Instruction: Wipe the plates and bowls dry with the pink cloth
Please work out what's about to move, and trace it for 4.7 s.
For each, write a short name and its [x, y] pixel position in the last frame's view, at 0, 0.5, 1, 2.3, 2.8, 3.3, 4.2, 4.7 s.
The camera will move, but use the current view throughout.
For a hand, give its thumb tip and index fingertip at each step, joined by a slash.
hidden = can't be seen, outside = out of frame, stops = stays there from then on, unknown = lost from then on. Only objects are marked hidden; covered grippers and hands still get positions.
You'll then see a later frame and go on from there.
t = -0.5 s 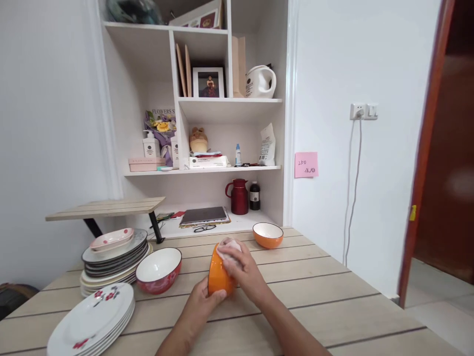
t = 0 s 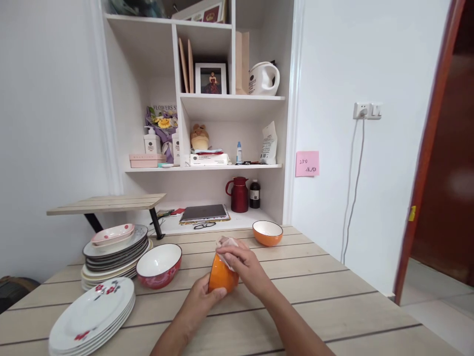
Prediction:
orange bowl: [222, 274] [222, 259] [224, 276] [230, 275] [207, 261] [209, 262] [234, 284] [233, 298]
pink cloth: [228, 249] [208, 264] [227, 251] [243, 244] [228, 259] [232, 256] [237, 253] [215, 277]
left hand: [228, 288]/[231, 275] [226, 283]/[227, 266] [229, 290]/[233, 280] [217, 288]/[222, 266] [203, 264]/[200, 248] [202, 267]/[201, 248] [226, 299]/[233, 279] [228, 295]/[231, 278]
right hand: [225, 257]/[216, 255] [206, 286]/[196, 287] [228, 254]/[219, 247] [239, 241]/[240, 249] [226, 252]/[224, 238] [232, 245]/[225, 235] [234, 250]/[226, 252] [221, 280]/[207, 288]

